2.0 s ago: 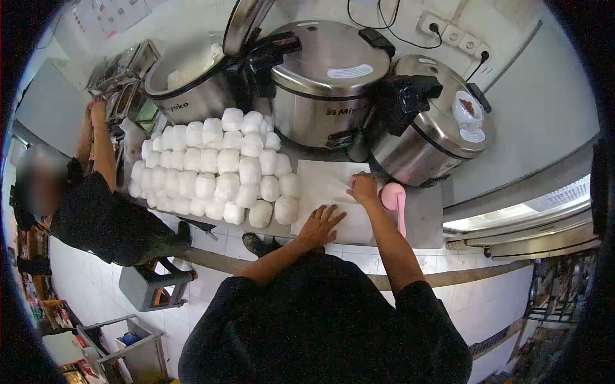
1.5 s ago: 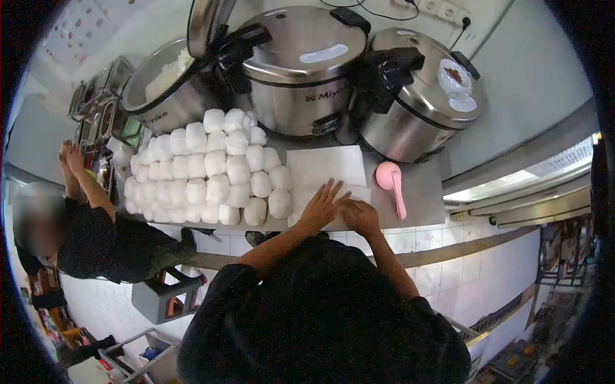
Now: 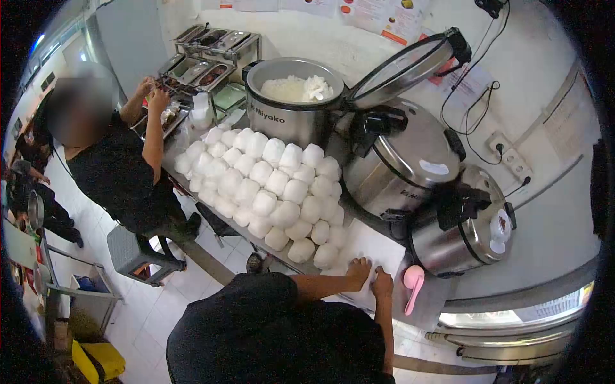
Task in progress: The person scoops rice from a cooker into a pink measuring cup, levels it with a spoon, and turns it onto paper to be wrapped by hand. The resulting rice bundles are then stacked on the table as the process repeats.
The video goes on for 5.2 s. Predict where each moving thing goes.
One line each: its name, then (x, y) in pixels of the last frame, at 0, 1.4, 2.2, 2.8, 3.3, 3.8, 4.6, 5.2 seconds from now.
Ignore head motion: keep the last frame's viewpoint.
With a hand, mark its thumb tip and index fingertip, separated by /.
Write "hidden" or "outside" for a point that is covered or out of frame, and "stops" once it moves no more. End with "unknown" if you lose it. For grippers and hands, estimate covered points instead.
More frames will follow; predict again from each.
pink measuring cup: (413, 279) (413, 279) (414, 279) (414, 279) (408, 275) (296, 66) (288, 115) (316, 61)
paper-wrapped rice bundle: (370, 276) (241, 163) (225, 116) (245, 142) hidden hidden hidden hidden
left hand: (361, 281)/(367, 262) (247, 160)/(235, 153) (231, 114)/(230, 111) (255, 143)/(257, 140) (254, 177)/(257, 171) (266, 112)/(242, 86) (263, 114)/(245, 90) (275, 67)/(281, 68)
right hand: (376, 276)/(378, 272) (237, 180)/(253, 162) (290, 100)/(298, 95) (401, 285)/(416, 288) (394, 275)/(403, 277) (299, 57)/(305, 57) (284, 102)/(293, 104) (289, 64)/(284, 66)

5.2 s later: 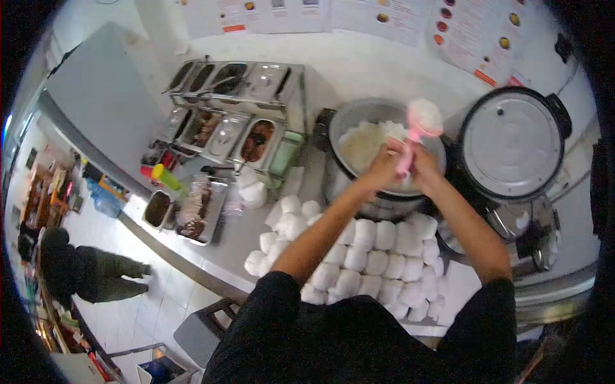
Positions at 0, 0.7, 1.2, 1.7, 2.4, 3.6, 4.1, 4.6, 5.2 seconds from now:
pink measuring cup: (423, 122) (376, 151) (377, 151) (376, 148) (377, 144) (471, 298) (491, 293) stops
white rice spoon: hidden hidden (389, 148) (396, 134) (407, 140) hidden hidden hidden hidden
molded rice portion: (426, 114) (377, 146) (377, 142) (375, 142) (377, 139) hidden (463, 290) stops
left hand: (409, 159)/(406, 153) (355, 178)/(356, 172) (359, 166)/(364, 154) (355, 166)/(361, 157) (357, 164)/(360, 155) (444, 330)/(450, 320) (452, 325)/(455, 316) (449, 325)/(450, 315) (459, 323)/(459, 311)
right hand: (410, 141)/(398, 140) (414, 155)/(409, 133) (411, 150)/(415, 165) (412, 141)/(418, 153) (404, 156)/(408, 158) (479, 307)/(488, 297) (496, 303)/(503, 294) (468, 313)/(470, 312) (459, 316)/(463, 308)

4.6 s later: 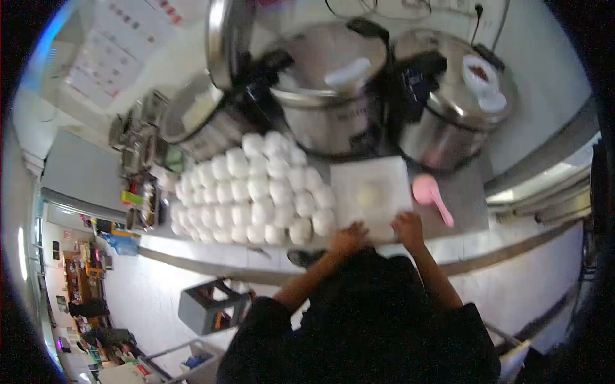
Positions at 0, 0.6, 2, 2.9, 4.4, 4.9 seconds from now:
molded rice portion: (368, 196) (368, 196) (368, 196) (368, 196) (372, 212) (371, 211)
left hand: (366, 245)/(364, 231) (373, 240)/(369, 223) (372, 231)/(372, 224) (360, 231)/(357, 227) (372, 230)/(377, 207) (355, 218)/(360, 203)
right hand: (392, 225)/(396, 223) (373, 231)/(384, 220) (390, 234)/(392, 228) (393, 234)/(394, 228) (382, 212)/(382, 205) (388, 223)/(388, 215)

